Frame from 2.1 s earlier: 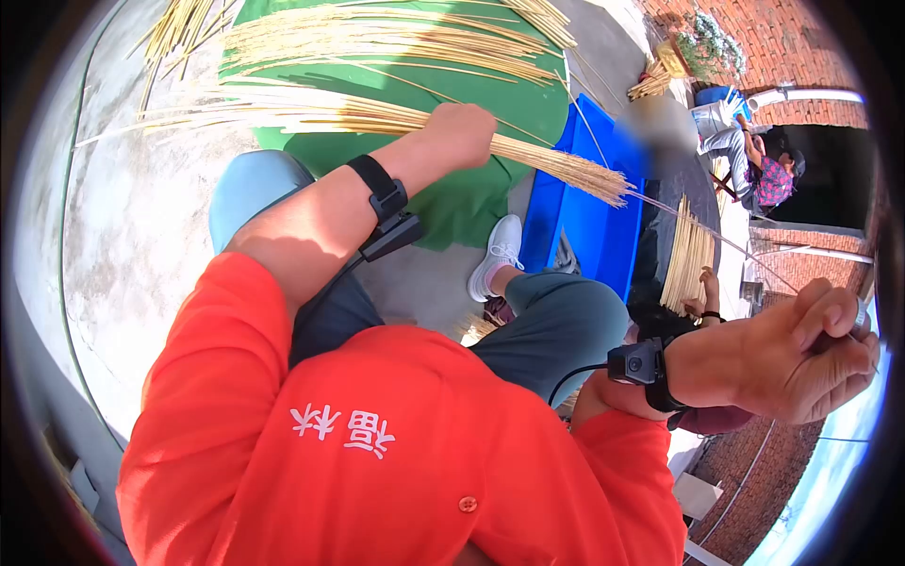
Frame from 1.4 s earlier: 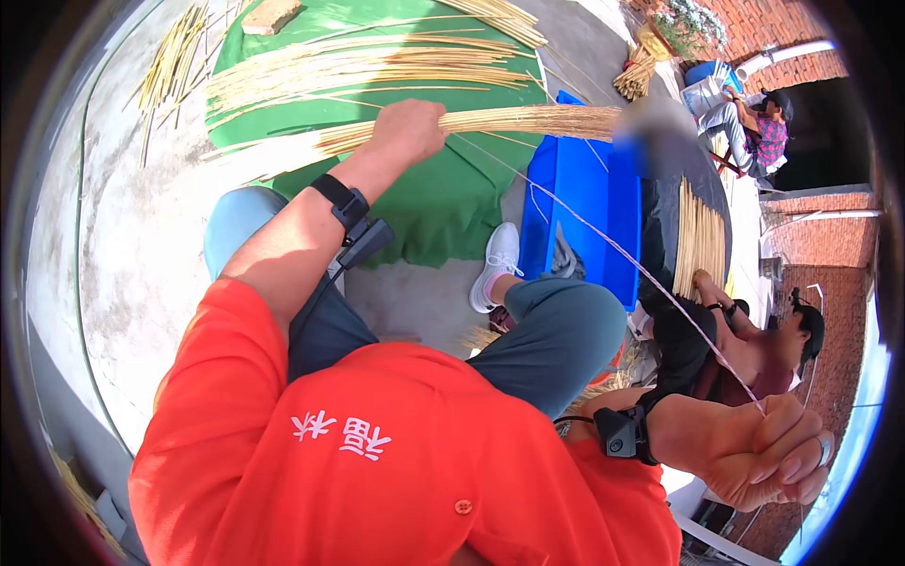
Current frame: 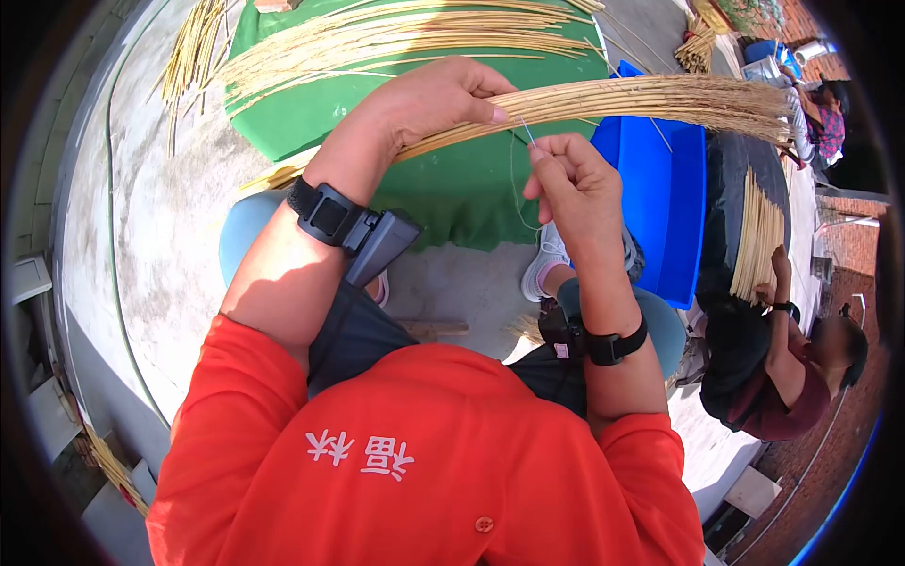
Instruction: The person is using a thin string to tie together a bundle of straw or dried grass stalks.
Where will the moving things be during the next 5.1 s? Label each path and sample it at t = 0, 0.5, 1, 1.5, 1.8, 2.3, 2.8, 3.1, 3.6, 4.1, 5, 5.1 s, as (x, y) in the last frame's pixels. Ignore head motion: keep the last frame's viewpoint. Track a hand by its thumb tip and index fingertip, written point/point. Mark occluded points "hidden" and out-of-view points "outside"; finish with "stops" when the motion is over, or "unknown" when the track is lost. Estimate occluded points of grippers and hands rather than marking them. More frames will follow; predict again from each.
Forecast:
left hand: (503, 117)/(517, 104) (503, 113)/(515, 103) (504, 115)/(515, 105) (504, 117)/(516, 106) (505, 119)/(516, 106) (501, 119)/(516, 105) (497, 123)/(512, 104) (496, 125)/(512, 106) (494, 128)/(511, 109) (500, 131)/(516, 114) (502, 122)/(515, 124) (504, 120)/(518, 123)

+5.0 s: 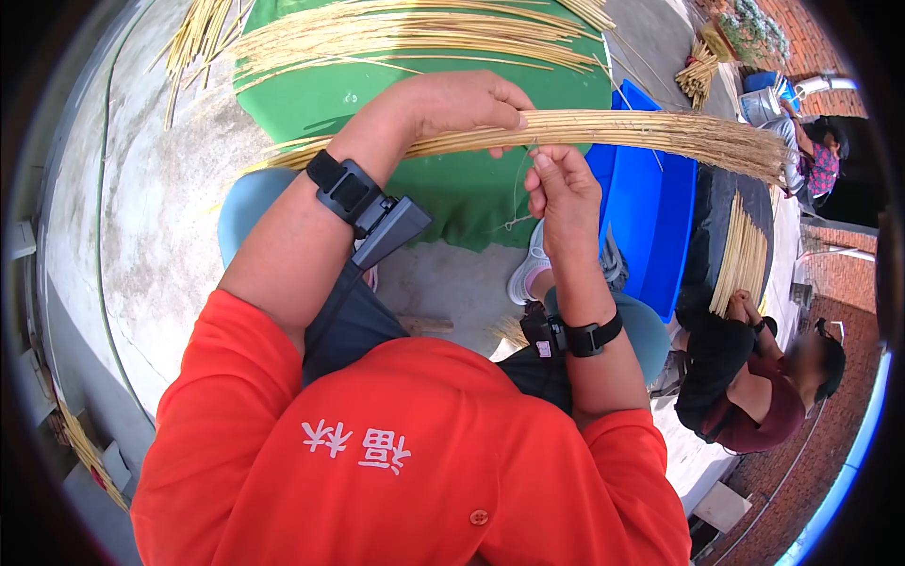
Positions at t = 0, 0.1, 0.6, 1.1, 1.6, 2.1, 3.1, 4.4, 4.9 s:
bundle of straw stalks: (532, 127) (532, 129) (538, 137) (542, 134) (545, 126) (548, 130) (558, 139) (540, 159) (506, 146)
thin string with needle: (515, 187) (515, 187) (538, 160) (550, 169) (550, 154) (551, 154) (558, 151) (542, 198) (543, 181)
left hand: (523, 125)/(532, 129) (525, 125)/(534, 129) (528, 136)/(542, 138) (537, 137)/(550, 132) (537, 127)/(546, 110) (538, 131)/(549, 113) (539, 140)/(565, 125) (541, 166)/(526, 154) (545, 162)/(533, 149)
right hand: (538, 151)/(533, 153) (540, 150)/(535, 154) (542, 153)/(538, 157) (555, 143)/(545, 149) (555, 147)/(546, 145) (554, 146)/(549, 148) (568, 142)/(567, 136) (543, 153)/(551, 153) (547, 143)/(558, 142)

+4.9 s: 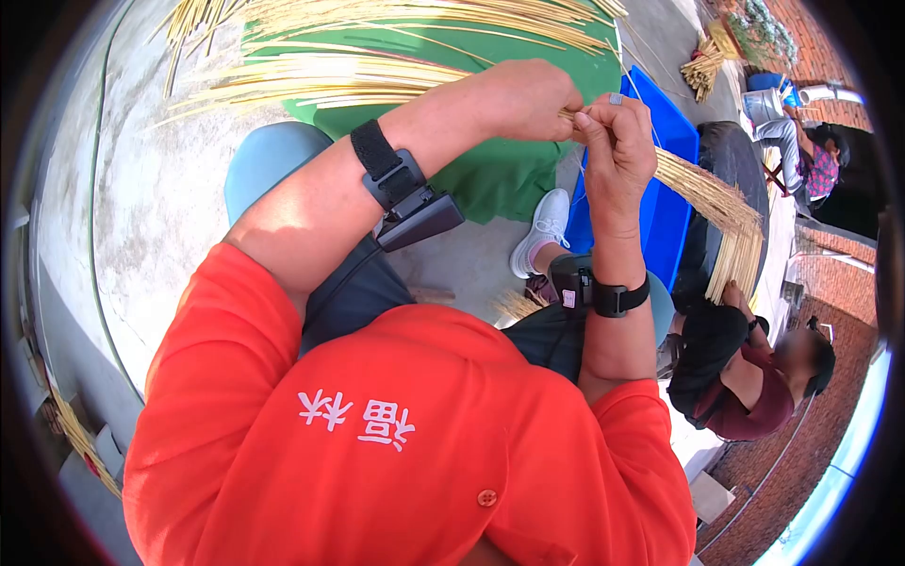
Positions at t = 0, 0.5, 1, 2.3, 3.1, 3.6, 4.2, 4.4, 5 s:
bundle of straw stalks: (537, 113) (542, 152) (521, 67) (531, 54) (563, 61) (575, 81) stops
thin string with needle: (574, 149) (623, 113) (699, 201) (692, 232) (618, 158) (551, 149) (551, 130) (539, 141) (539, 147)
left hand: (576, 131)/(562, 119) (535, 153)/(542, 146) (508, 72)/(513, 54) (514, 66)/(516, 37) (548, 71)/(554, 43) (562, 89)/(559, 80) (563, 87)/(559, 79) (562, 85)/(557, 79) (563, 94)/(562, 82)
right hand: (579, 113)/(591, 113) (670, 76)/(663, 80) (846, 445)/(833, 442) (793, 507)/(786, 503) (720, 139)/(710, 133) (593, 120)/(585, 118) (570, 122)/(563, 122) stops

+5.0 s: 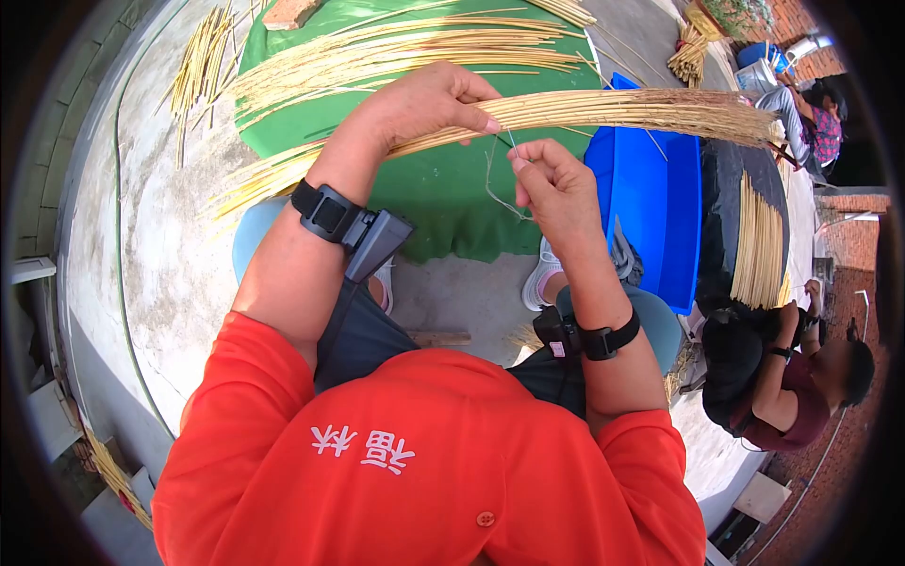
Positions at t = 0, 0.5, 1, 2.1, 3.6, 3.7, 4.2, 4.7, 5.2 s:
bundle of straw stalks: (506, 113) (497, 111) (510, 123) (505, 121) (507, 130) (507, 126) (516, 134) (525, 139) (514, 134)
thin string with needle: (489, 187) (474, 187) (512, 184) (507, 152) (503, 204) (512, 216) (496, 218) (480, 209) (509, 180)
left hand: (500, 128)/(504, 115) (494, 129)/(498, 119) (500, 137)/(505, 124) (493, 134)/(501, 116) (498, 138)/(507, 123) (499, 134)/(508, 122) (505, 139)/(512, 128) (516, 147)/(524, 134) (514, 140)/(514, 116)
right hand: (515, 159)/(512, 159) (516, 159)/(509, 158) (521, 165)/(517, 168) (512, 159)/(505, 157) (513, 156)/(508, 156) (513, 153)/(508, 152) (519, 152)/(518, 156) (535, 142)/(526, 136) (532, 144)/(542, 136)

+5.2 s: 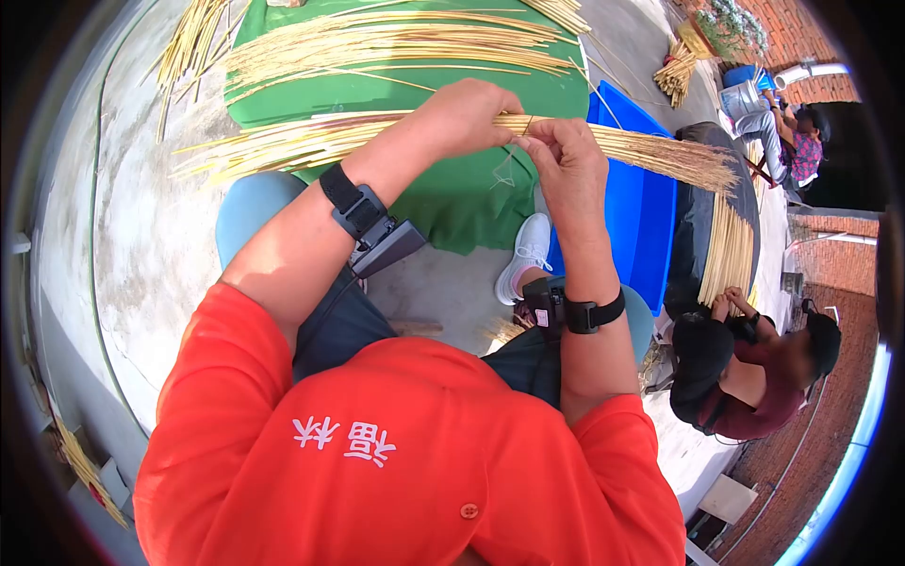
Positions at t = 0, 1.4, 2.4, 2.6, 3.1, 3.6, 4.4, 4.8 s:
bundle of straw stalks: (512, 127) (474, 100) (476, 83) (496, 90) (507, 99) stops
thin string with needle: (505, 170) (656, 250) (589, 216) (528, 165) (500, 163) (488, 165) (500, 170) (497, 172)
left hand: (512, 132)/(514, 110) (464, 109)/(467, 85) (469, 96)/(465, 71) (483, 102)/(486, 85) (500, 112)/(507, 101) stops
right hand: (531, 137)/(541, 131) (792, 471)/(800, 465) (774, 239)/(762, 220) (576, 133)/(569, 129) (521, 136)/(514, 140) (520, 143)/(514, 145) (519, 145)/(516, 151) (518, 145)/(513, 144)

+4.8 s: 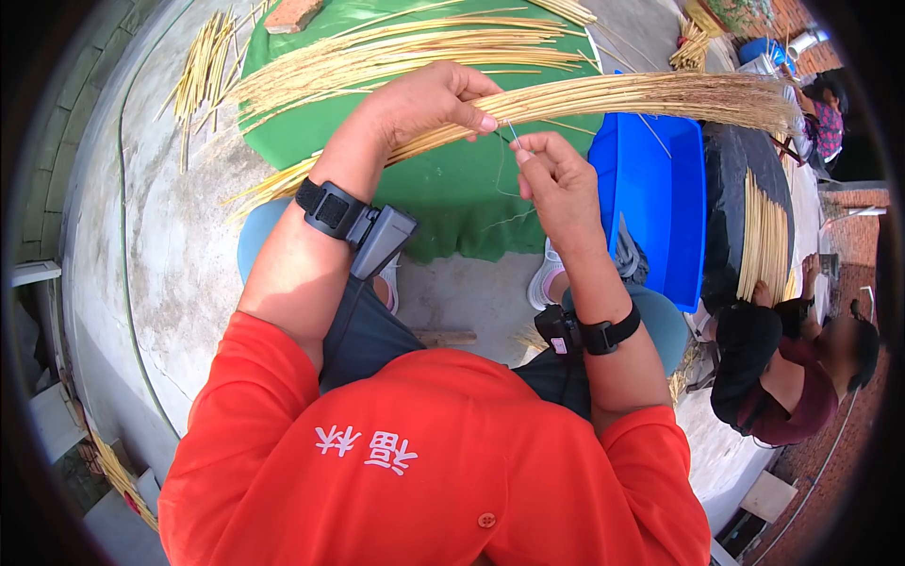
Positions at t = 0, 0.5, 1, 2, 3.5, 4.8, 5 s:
bundle of straw stalks: (509, 106) (507, 109) (509, 111) (513, 116) (499, 118) (494, 130) (492, 135)
thin string with needle: (501, 181) (503, 177) (511, 177) (516, 211) (506, 148) (509, 176) (506, 176)
left hand: (496, 126)/(509, 108) (494, 126)/(508, 110) (496, 126)/(508, 117) (500, 132)/(509, 122) (485, 122)/(501, 121) (493, 141)/(492, 124) (495, 142)/(492, 122)
right hand: (520, 151)/(514, 150) (513, 150)/(508, 146) (515, 148)/(508, 143) (513, 149)/(507, 146) (505, 154)/(499, 150) (517, 139)/(526, 123) (502, 136)/(508, 131)

